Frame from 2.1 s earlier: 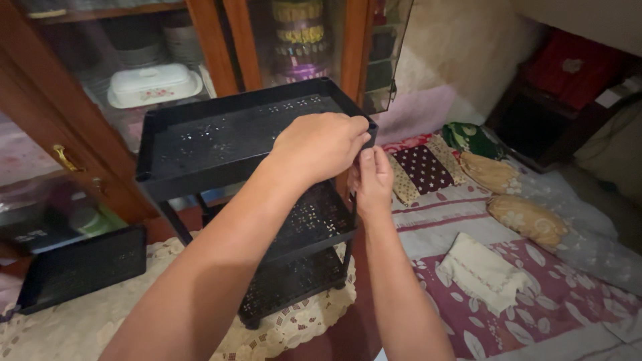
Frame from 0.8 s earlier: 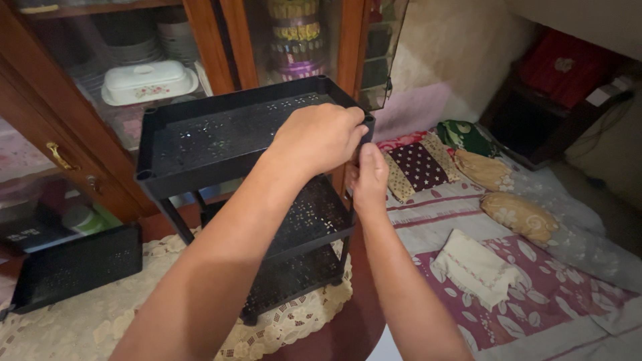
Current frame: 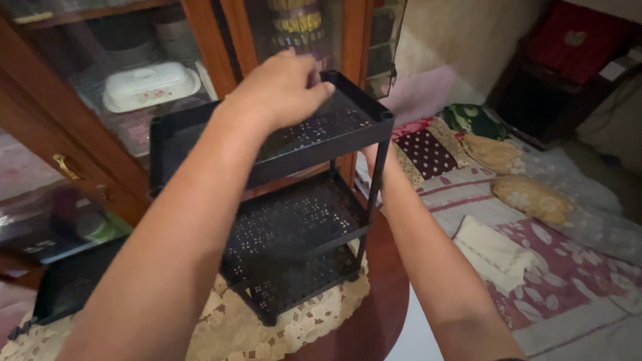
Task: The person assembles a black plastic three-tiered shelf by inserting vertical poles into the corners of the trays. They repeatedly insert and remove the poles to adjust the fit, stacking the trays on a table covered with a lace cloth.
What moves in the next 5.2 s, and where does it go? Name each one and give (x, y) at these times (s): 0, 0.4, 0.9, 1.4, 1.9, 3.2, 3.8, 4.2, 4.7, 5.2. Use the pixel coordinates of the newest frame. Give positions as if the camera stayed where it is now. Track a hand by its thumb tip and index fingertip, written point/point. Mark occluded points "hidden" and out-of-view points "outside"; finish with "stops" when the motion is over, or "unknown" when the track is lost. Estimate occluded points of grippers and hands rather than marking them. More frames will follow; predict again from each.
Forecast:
black perforated plastic tray: (269, 135) (269, 135) (253, 144) (241, 158) (238, 152) (259, 143) (259, 143) (259, 143) (267, 134) (274, 136)
left hand: (330, 89)/(311, 89) (325, 88)/(303, 65) (338, 72)/(312, 64) (330, 68)/(300, 83) (332, 65)/(310, 82) (319, 7)/(282, 21) (59, 34)/(99, 54) (134, 134)/(162, 131) (171, 160)/(183, 143) (172, 154)/(188, 154)
right hand: (356, 120)/(349, 112) (345, 110)/(336, 104) (323, 105)/(312, 105) (324, 101)/(308, 103) (318, 102)/(308, 109) (378, 60)/(370, 46) (183, 88)/(195, 77) (122, 102)/(147, 89) (143, 110)/(172, 108) (137, 112)/(179, 119)

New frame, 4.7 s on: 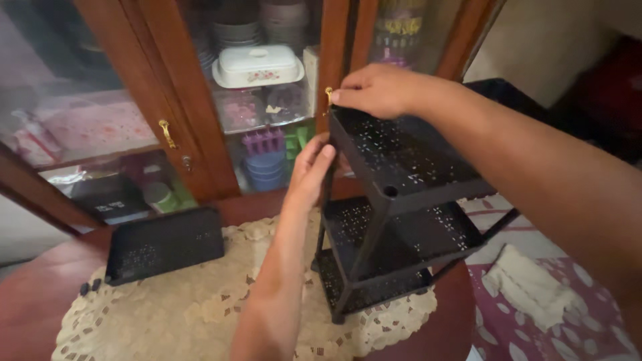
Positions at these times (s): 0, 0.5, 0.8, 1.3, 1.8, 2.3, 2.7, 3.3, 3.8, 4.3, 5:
black perforated plastic tray: (436, 140) (443, 143) (443, 144) (440, 143) (441, 142) (443, 138) (445, 133) (437, 131) (439, 132) (439, 130) (433, 126)
black plastic pole: (368, 244) (368, 244) (368, 244) (368, 244) (368, 244) (368, 244) (368, 244) (368, 244) (382, 226) (388, 228) (372, 279)
left hand: (331, 149)/(336, 136) (338, 145)/(346, 147) (338, 143)/(346, 141) (337, 141)/(342, 148) (342, 142)/(345, 152) (342, 141)/(344, 151) (342, 138)/(344, 158) (324, 152)/(318, 141) (412, 215)/(394, 199) (414, 214)/(400, 198) (370, 195)/(365, 163)
right hand: (334, 100)/(342, 101) (327, 101)/(342, 113) (324, 99)/(339, 115) (317, 97)/(343, 119) (320, 95)/(348, 121) (324, 95)/(353, 116) (322, 82)/(349, 106) (321, 82)/(344, 108) (321, 77)/(345, 101) (323, 77)/(347, 100) (315, 63)/(338, 86)

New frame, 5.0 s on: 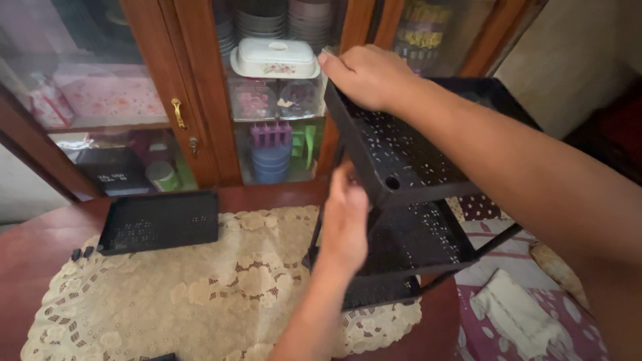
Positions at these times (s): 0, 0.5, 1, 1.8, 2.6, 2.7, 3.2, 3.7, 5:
black perforated plastic tray: (431, 130) (416, 145) (383, 146) (390, 244) (315, 284) (293, 285) (185, 295) (170, 282) (171, 227)
left hand: (360, 186)/(361, 158) (332, 143)/(335, 116) (256, 164)/(274, 132) (309, 315)/(296, 228) (198, 354)/(197, 282) (162, 350)/(160, 298) (17, 346)/(28, 326) (54, 305)/(54, 299) (98, 227)/(97, 226)
right hand: (324, 57)/(345, 83) (297, 52)/(324, 71) (559, 122)/(528, 116) (537, 262)/(518, 233) (451, 305)/(436, 278) (421, 307)/(409, 280) (287, 309)/(288, 293) (241, 286)/(247, 274) (217, 223)/(225, 216)

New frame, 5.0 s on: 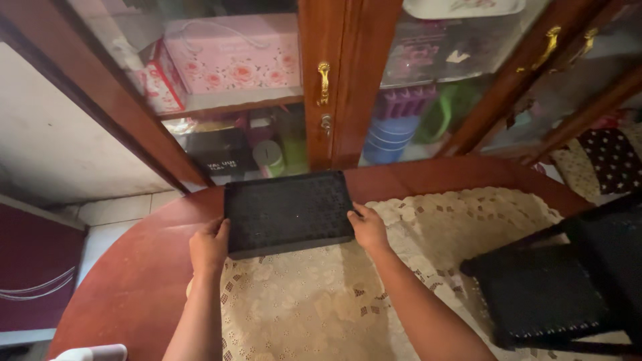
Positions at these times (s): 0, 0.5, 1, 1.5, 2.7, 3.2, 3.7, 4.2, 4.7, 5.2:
left hand: (226, 220)/(221, 217) (225, 220)/(220, 216) (225, 219)/(219, 215) (275, 263)/(261, 247) outside outside outside outside outside outside
right hand: (349, 212)/(354, 202) (347, 212)/(352, 201) (349, 210)/(355, 202) (429, 315)/(418, 306) outside outside outside outside outside outside

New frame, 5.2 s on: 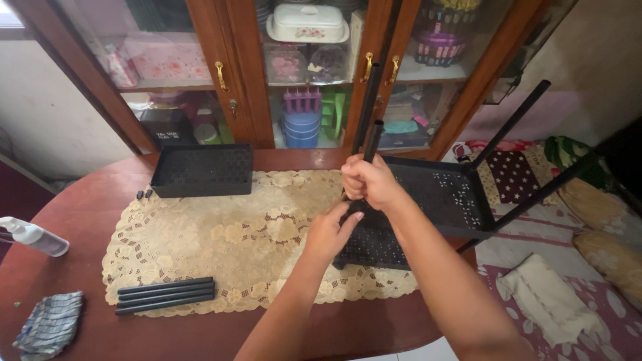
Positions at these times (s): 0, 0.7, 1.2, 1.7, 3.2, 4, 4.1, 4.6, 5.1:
black plastic pole: (368, 163) (363, 172) (357, 166) (362, 169) (362, 167) (365, 165) (366, 158) (352, 154) (261, 244)
left hand: (359, 216)/(352, 207) (355, 218)/(352, 206) (354, 217)/(347, 206) (353, 220)/(349, 209) (357, 218)/(349, 211) (357, 218)/(348, 211) (357, 218)/(348, 211) (351, 217)/(337, 188) (215, 232)/(230, 224)
right hand: (348, 167)/(365, 175) (350, 153)/(348, 172) (336, 169)/(355, 175) (345, 151)/(348, 169) (344, 173)/(361, 183) (346, 167)/(364, 178) (348, 165)/(368, 172) (349, 146)/(346, 153) (265, 247)/(260, 243)

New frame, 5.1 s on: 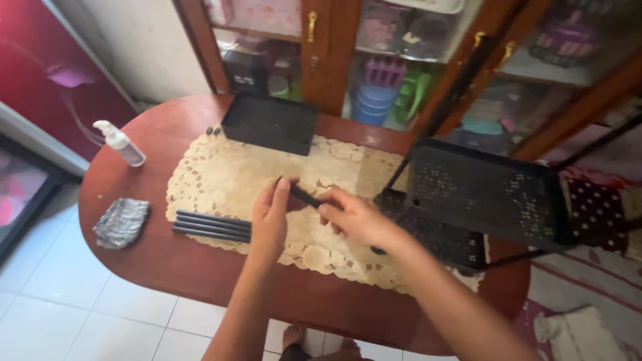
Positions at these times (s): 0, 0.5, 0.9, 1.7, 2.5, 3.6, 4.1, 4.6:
black plastic pole: (323, 208) (236, 244) (222, 250) (219, 249) (219, 246) (213, 245) stops
left hand: (283, 183)/(296, 180) (179, 227)/(191, 232) (173, 242)/(175, 244) (178, 248)/(177, 238) (181, 247)/(174, 235) (239, 186)/(228, 176) (390, 149)/(383, 133) (437, 143)/(432, 122)
right hand: (324, 211)/(319, 206) (275, 255)/(272, 245) (256, 253)/(257, 245) (249, 250)/(248, 245) (253, 253)/(254, 245) (303, 217)/(312, 196) (446, 135)/(462, 123) (434, 99)/(466, 79)

